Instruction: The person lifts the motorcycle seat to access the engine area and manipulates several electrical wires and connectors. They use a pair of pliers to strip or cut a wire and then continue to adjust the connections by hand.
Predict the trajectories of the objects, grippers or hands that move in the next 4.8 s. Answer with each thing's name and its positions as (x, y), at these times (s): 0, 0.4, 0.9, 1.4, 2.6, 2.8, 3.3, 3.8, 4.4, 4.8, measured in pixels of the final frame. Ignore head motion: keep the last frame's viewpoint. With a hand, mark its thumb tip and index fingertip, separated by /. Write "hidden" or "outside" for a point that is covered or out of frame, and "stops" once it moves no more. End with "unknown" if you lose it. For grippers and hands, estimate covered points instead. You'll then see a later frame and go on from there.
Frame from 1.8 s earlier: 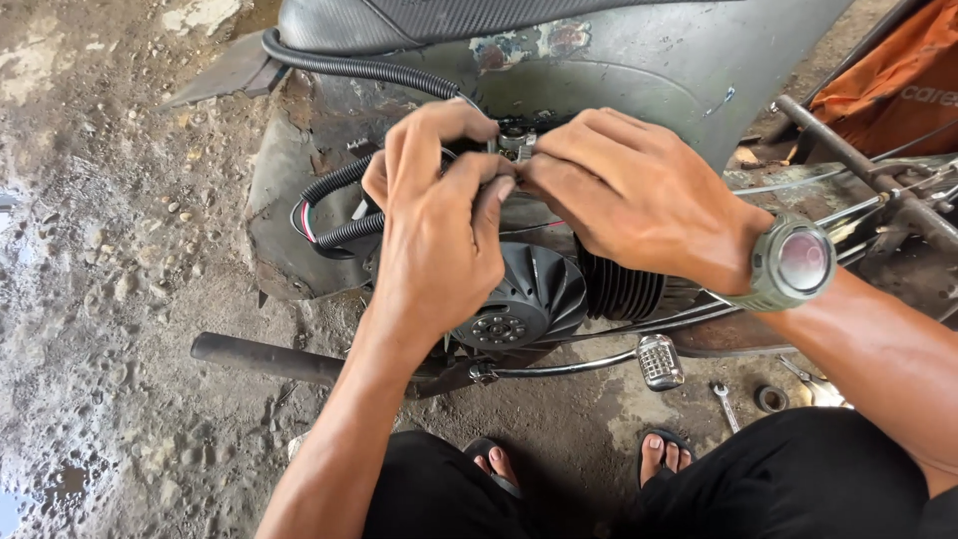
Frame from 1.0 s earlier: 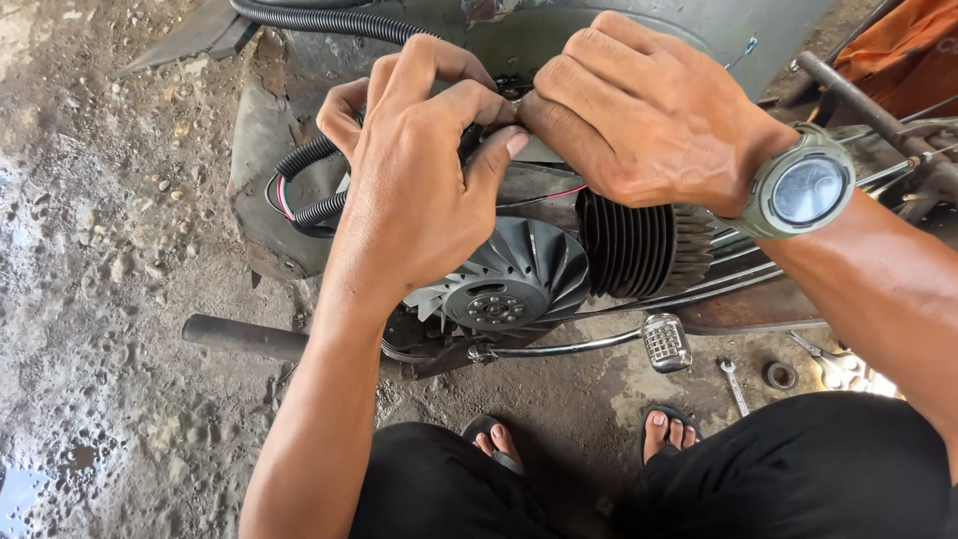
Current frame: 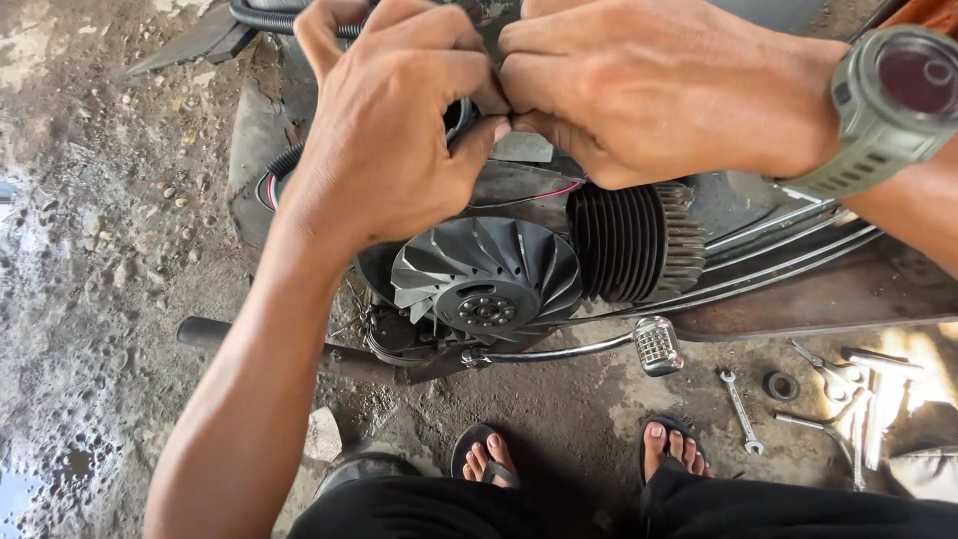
yellow wire with black sleeve: (509, 118) (507, 112) (494, 119) (494, 132) (494, 132) (556, 126) (561, 123) (541, 140) stops
red wire: (604, 151) (604, 151) (604, 151) (604, 151) (604, 151) (648, 123) (631, 120) (650, 120) (650, 144) (629, 139)
white wire: hidden hidden hidden hidden (637, 155) (641, 154) (650, 151) (691, 167) (711, 185) (717, 178)
left hand: (508, 139)/(483, 128) (489, 132)/(469, 124) (420, 132)/(406, 145) (461, 219)/(447, 191) (521, 143)/(484, 108) (517, 129)/(509, 114) (512, 131)/(513, 110) (632, 146)/(627, 161) (710, 178)/(700, 190) (739, 166)/(719, 183)
right hand: (522, 115)/(557, 110) (522, 111)/(545, 106) (513, 111)/(537, 104) (541, 121)/(542, 77) (628, 114)/(628, 96) (641, 168)/(634, 123) (648, 131)/(643, 119) (674, 133)/(660, 120) (672, 161)/(660, 152) (780, 200)/(762, 190)

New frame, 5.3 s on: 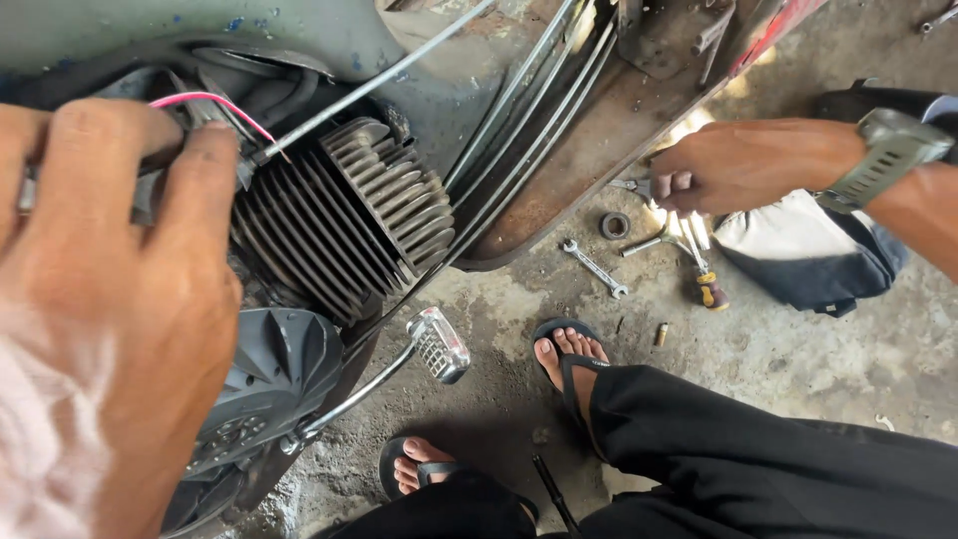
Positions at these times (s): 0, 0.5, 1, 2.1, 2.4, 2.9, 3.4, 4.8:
black-handled scissors: (638, 187) (638, 187) (638, 189) (203, 299) (164, 277) (180, 269) (181, 268) (130, 268)
white wire: (237, 183) (274, 156) (316, 203) outside outside outside outside outside
left hand: (192, 149)/(209, 119) (204, 177)/(232, 170) (225, 161)/(263, 201) (18, 232)/outside (11, 229)/outside (6, 206)/outside outside outside
right hand: (668, 200)/(665, 206) (681, 193)/(665, 192) (640, 170)/(620, 161) (223, 421)/(199, 274) (206, 404)/(179, 259) (206, 380)/(176, 269) (201, 378)/(193, 273) (197, 377)/(139, 273)

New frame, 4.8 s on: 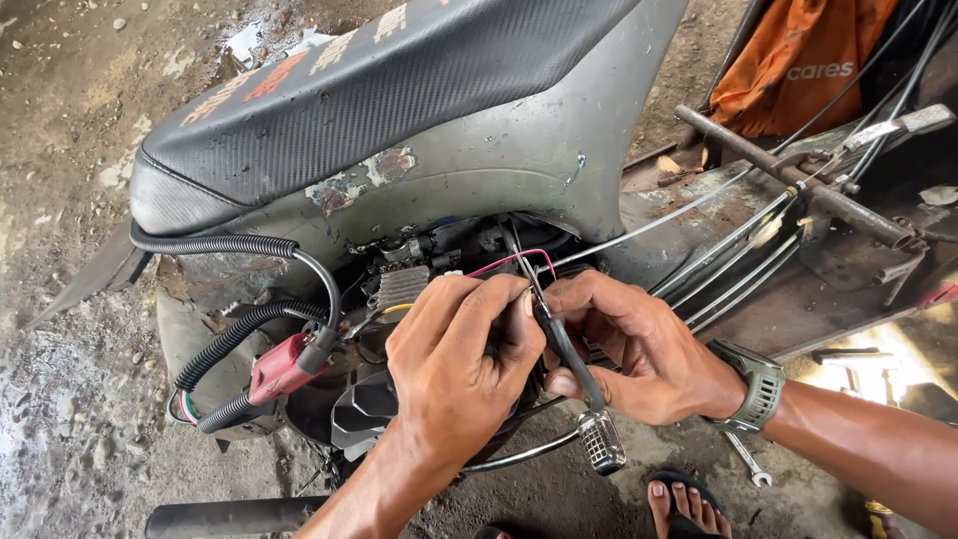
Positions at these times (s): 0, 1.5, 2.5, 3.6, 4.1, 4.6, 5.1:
black-handled scissors: (552, 326) (603, 277) hidden hidden hidden (665, 292) (665, 292)
yellow wire with black sleeve: (395, 308) (395, 308) (438, 303) stops
red wire: (512, 256) (512, 256) (512, 256) (503, 281) (553, 333) stops
white wire: (534, 292) (537, 304) (421, 311) (425, 212) (513, 277) (505, 274) (502, 267)
left hand: (516, 287)/(524, 297) (516, 314)/(525, 308) (410, 330)/(402, 317) outside outside outside outside
right hand: (555, 383)/(539, 328) (598, 337)/(576, 273) (876, 475)/(895, 482) (429, 147)/(430, 146) (511, 227)/(512, 246) (513, 220)/(512, 241) (502, 217)/(513, 236)

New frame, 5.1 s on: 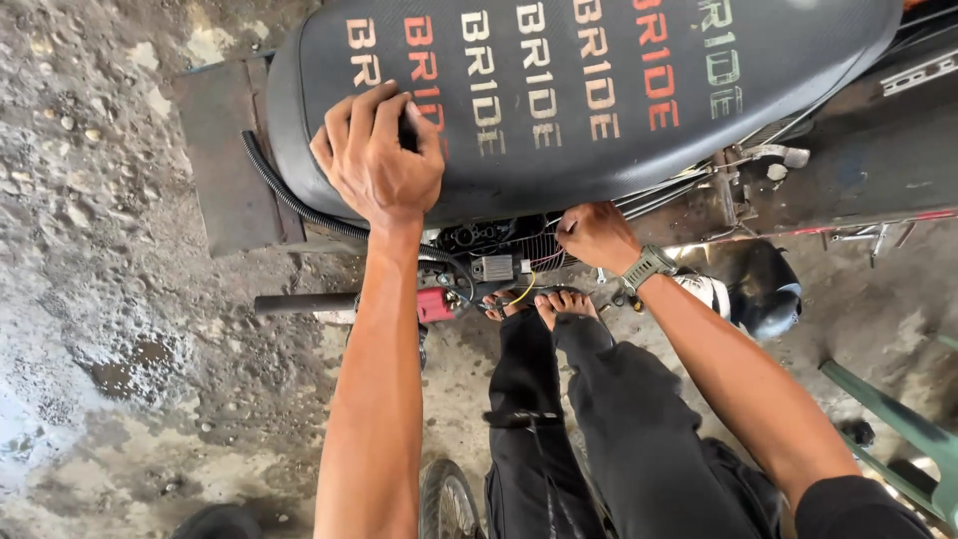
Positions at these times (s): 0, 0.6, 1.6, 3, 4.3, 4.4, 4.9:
right hand: (560, 229)/(562, 242) (556, 233)/(558, 245) (551, 233)/(557, 243) (560, 223)/(587, 238) (555, 223)/(565, 228) stops

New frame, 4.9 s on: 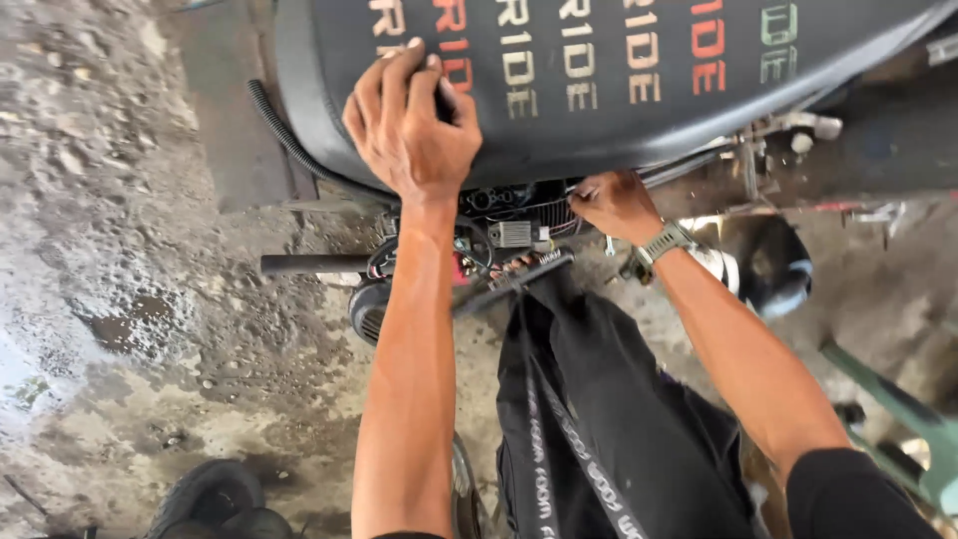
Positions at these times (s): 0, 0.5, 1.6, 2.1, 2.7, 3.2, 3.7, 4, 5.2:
left hand: (439, 72)/(439, 66) (437, 65)/(438, 57) (568, 202)/(564, 211) (569, 215)/(564, 220) (566, 208)/(568, 214) (574, 209)/(562, 221) (535, 115)/(500, 107) (489, 60)/(446, 12) (474, 65)/(444, 18)
right hand: (573, 195)/(580, 205) (574, 199)/(572, 205) (596, 213)/(594, 211) (586, 219)/(589, 208) (592, 218)/(589, 212) (587, 219)/(589, 211) (588, 201)/(589, 204) (587, 202)/(585, 212) (591, 198)/(607, 214)

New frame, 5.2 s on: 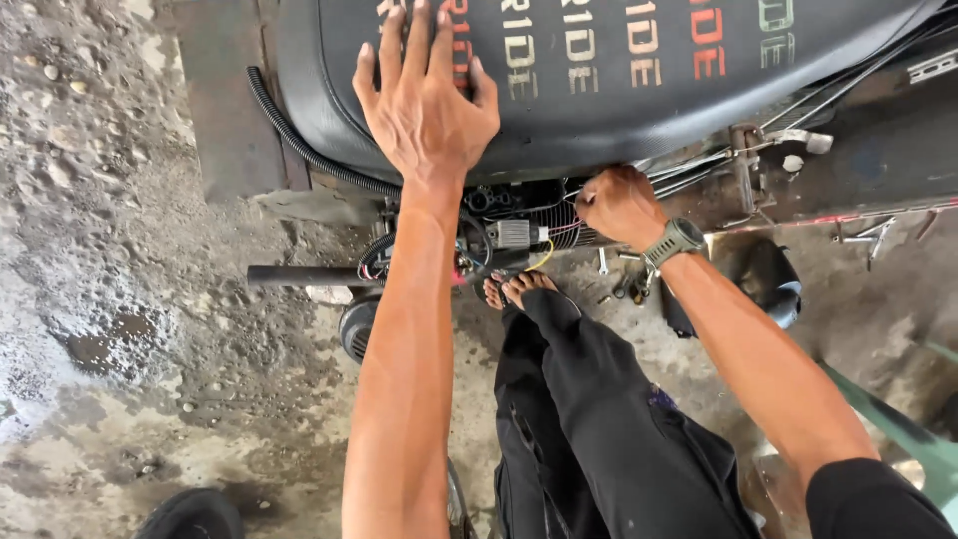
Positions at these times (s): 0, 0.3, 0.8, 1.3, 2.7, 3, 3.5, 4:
yellow wire with black sleeve: (542, 259) (542, 259) (542, 259) (542, 259) (523, 262) (525, 268) (519, 270) (511, 275)
left hand: (473, 60)/(443, 12) (472, 53)/(439, 4) (463, 64)/(434, 19) (471, 63)/(440, 10) (524, 310)/(517, 258) (511, 288)/(506, 291) (504, 285)/(505, 298) (497, 291)/(500, 306)
right hand: (588, 203)/(604, 218) (580, 195)/(584, 211) (579, 194)/(596, 221) (581, 195)/(586, 211) (522, 280)/(520, 262) (524, 287)/(525, 280) (527, 295)/(519, 287) (520, 299)/(518, 294)

